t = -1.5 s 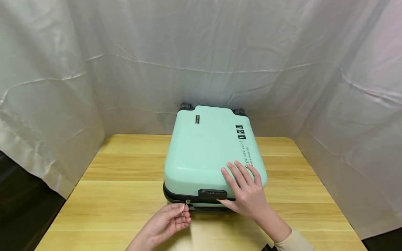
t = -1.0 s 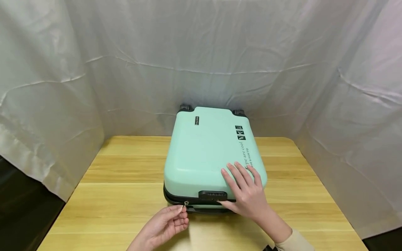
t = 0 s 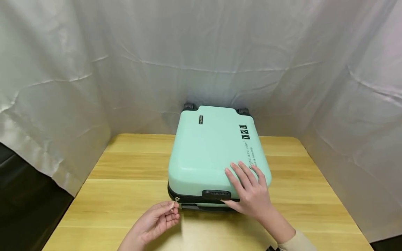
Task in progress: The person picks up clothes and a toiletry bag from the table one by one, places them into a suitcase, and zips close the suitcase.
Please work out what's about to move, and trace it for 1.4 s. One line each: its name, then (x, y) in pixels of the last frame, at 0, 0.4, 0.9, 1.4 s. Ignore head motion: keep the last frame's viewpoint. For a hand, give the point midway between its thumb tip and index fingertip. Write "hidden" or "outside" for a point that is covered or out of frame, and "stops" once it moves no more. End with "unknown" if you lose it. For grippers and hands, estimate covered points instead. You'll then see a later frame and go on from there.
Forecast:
left hand: (176, 205) (175, 205) (169, 201) (165, 198)

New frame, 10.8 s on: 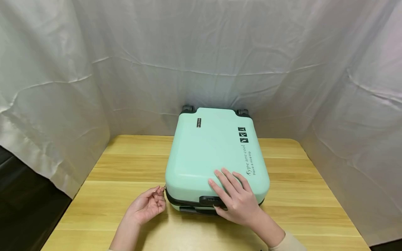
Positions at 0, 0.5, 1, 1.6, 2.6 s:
left hand: (161, 187) (160, 190) (154, 188) (160, 178) (189, 180)
right hand: (214, 193) (210, 194) (233, 185) (270, 157) (261, 143)

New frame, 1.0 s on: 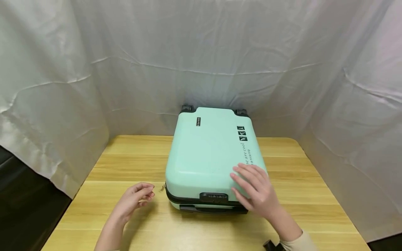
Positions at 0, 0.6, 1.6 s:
left hand: (155, 187) (161, 176) (190, 178)
right hand: (233, 181) (269, 154) (259, 141)

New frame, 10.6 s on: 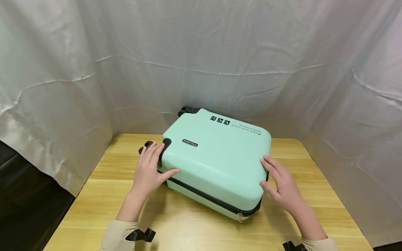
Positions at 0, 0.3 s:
right hand: (263, 171) (257, 186)

